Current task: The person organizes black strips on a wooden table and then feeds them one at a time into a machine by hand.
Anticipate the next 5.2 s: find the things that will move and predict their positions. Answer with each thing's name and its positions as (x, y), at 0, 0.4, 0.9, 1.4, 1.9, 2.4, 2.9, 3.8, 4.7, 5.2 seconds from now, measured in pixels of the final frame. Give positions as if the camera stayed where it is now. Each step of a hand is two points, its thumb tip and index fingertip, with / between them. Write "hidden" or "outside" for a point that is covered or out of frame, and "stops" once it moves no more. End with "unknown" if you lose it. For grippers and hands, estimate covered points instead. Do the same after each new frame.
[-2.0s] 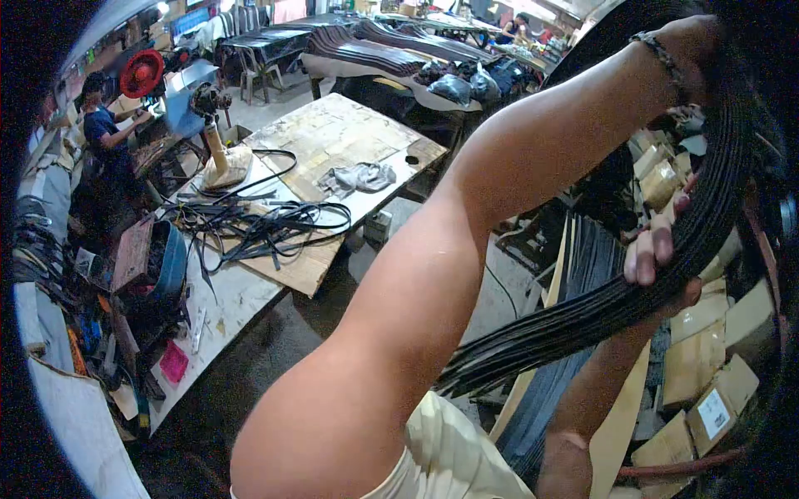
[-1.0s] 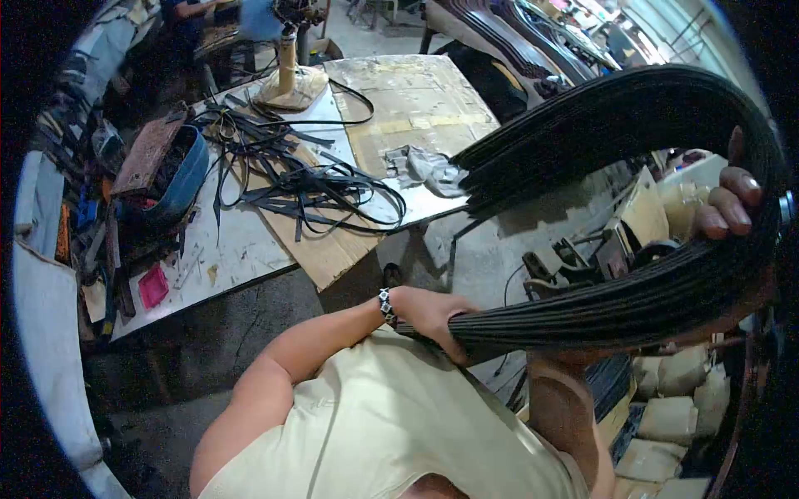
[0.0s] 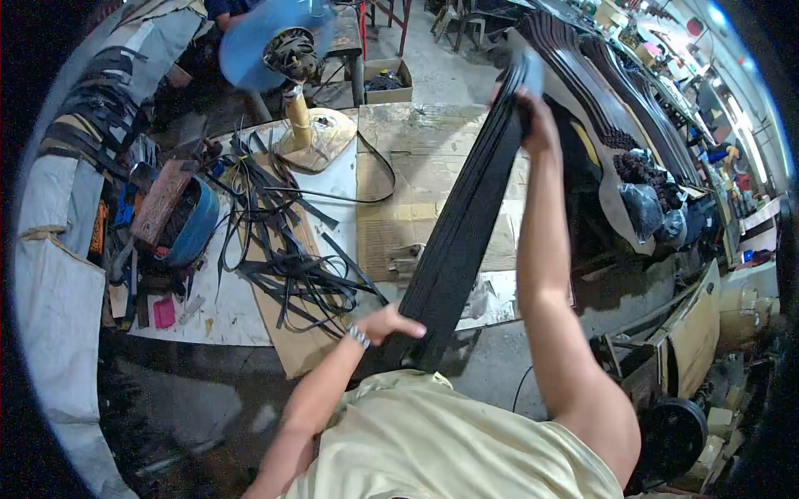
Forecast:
bundle of long black strips: (481, 187) (434, 238) (437, 250) (433, 272) (422, 305) stops
left hand: (422, 335)/(436, 310) (394, 375)/(404, 358) (384, 376)/(392, 364) (375, 392)/(385, 390) (346, 417)/(347, 417) (363, 442)/(364, 441) (337, 458)/(335, 457) (326, 463)/(325, 460) (325, 468)/(323, 464) (324, 472)/(322, 469)
right hand: (522, 89)/(499, 91) (445, 200)/(442, 202) (450, 222)/(475, 213) (420, 296)/(439, 286) (386, 487)/(394, 485) outside outside outside outside outside

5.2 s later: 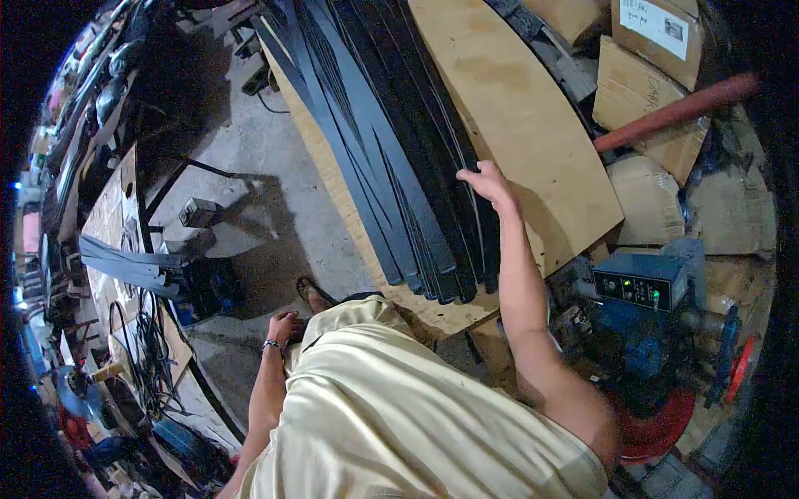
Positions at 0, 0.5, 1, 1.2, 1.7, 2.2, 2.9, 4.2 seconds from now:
bundle of long black strips: (452, 131) (462, 134) (463, 133) (462, 134) (444, 135) (442, 130) (454, 127) (430, 133)
left hand: (293, 312)/(297, 314) (294, 311)/(298, 313) (295, 312)/(298, 314) (295, 313)/(299, 314) (303, 301)/(307, 302) (389, 198)/(383, 200) (388, 188)/(382, 195) (390, 186)/(389, 191)
right hand: (458, 173)/(468, 173) (467, 174)/(472, 163) (468, 178)/(489, 179) (465, 181)/(484, 185) (440, 171)/(457, 188) (432, 201)/(450, 190) (464, 169)/(467, 165) (447, 187)/(466, 165)

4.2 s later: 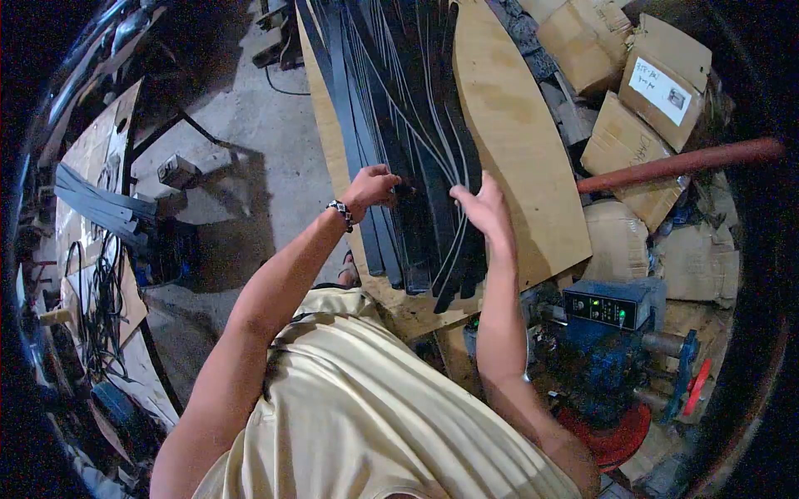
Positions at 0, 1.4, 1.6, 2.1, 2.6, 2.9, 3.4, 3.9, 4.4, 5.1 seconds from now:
bundle of long black strips: (449, 137) (430, 151) (430, 149) (432, 145) (427, 126) (445, 133) (448, 148) (453, 156) (446, 160) (439, 165)
left hand: (397, 178)/(394, 183) (407, 221)/(405, 214) (405, 215)/(403, 207) (426, 190)/(431, 200) (445, 151)/(448, 189) (461, 169)/(466, 188) (456, 189)/(454, 201) (459, 188)/(466, 199) (450, 191)/(457, 205) (446, 197)/(445, 204)
right hand: (455, 189)/(472, 174) (417, 213)/(455, 193) (419, 211)/(456, 192) (415, 214)/(460, 189) (444, 180)/(425, 192) (438, 204)/(419, 213) (426, 225)/(408, 221) (412, 247)/(408, 248) (425, 243)/(420, 245) (409, 283)/(402, 272)

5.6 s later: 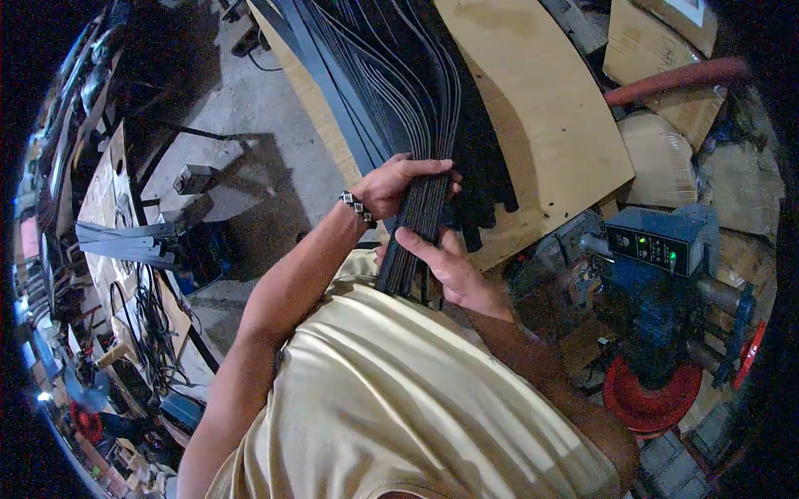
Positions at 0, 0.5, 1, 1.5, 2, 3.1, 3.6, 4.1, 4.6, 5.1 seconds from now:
bundle of long black strips: (427, 119) (422, 125) (419, 130) (419, 125) (424, 110) (437, 59) (194, 122) (44, 271) (129, 366) (134, 367)
left hand: (449, 165)/(453, 174) (441, 171)/(449, 180) (438, 172)/(445, 180) (443, 169)/(444, 181) (448, 167)/(452, 178) (444, 59)/(485, 85) unknown
right hand: (404, 231)/(398, 224) (426, 225)/(419, 229) (415, 245)/(410, 234) (410, 262)/(404, 249) (394, 238)/(392, 226) (414, 203)/(419, 185) unknown

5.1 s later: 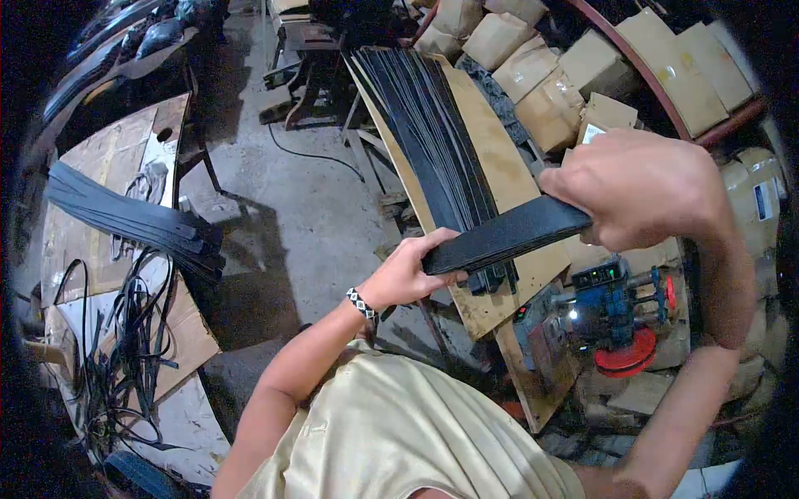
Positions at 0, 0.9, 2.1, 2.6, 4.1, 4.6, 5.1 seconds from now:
bundle of long black strips: (481, 246) (479, 243) hidden (629, 306) (531, 241) (549, 261) (548, 268)
left hand: (465, 280)/(463, 244) (398, 309)/(392, 285) unknown
right hand: (605, 220)/(595, 196) (677, 212)/(637, 158) unknown

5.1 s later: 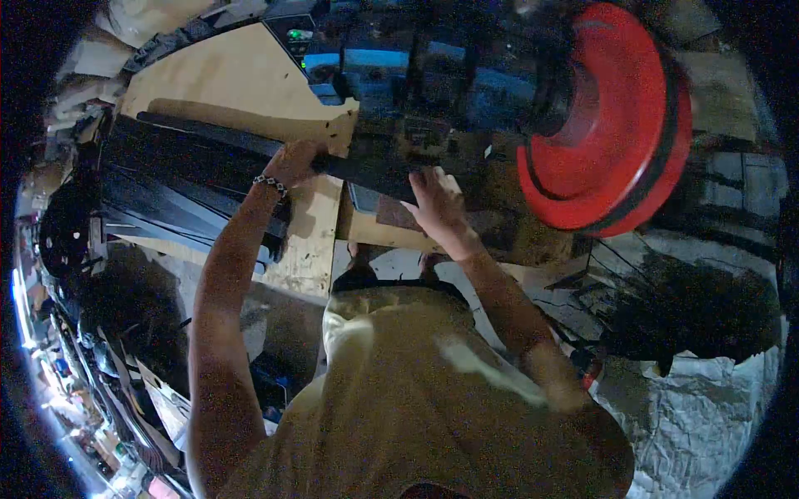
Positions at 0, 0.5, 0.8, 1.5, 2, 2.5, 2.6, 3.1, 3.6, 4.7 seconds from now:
bundle of long black strips: (275, 150) (267, 151) (260, 151) (286, 149) (285, 153) (310, 164) stops
single long black strip: hidden hidden hidden hidden hidden (286, 146) (287, 143) (278, 124) (285, 121) (291, 122)
left hand: (327, 171)/(329, 147) (341, 169)/(340, 152) (343, 172)/(339, 159) (341, 175)/(337, 160) (344, 177)/(338, 165) (389, 185)/(396, 147) (393, 177)/(400, 143) (370, 138)/(372, 121) (382, 141)/(380, 121) (387, 144)/(385, 125)
right hand: (406, 201)/(418, 180) (407, 203)/(420, 170) (446, 225)/(465, 210) (450, 220)/(465, 219) (435, 220)/(445, 187) (436, 190)/(445, 167) (440, 182)/(450, 158) (428, 174)/(438, 147) (431, 174)/(441, 149) (500, 172)/(483, 189)

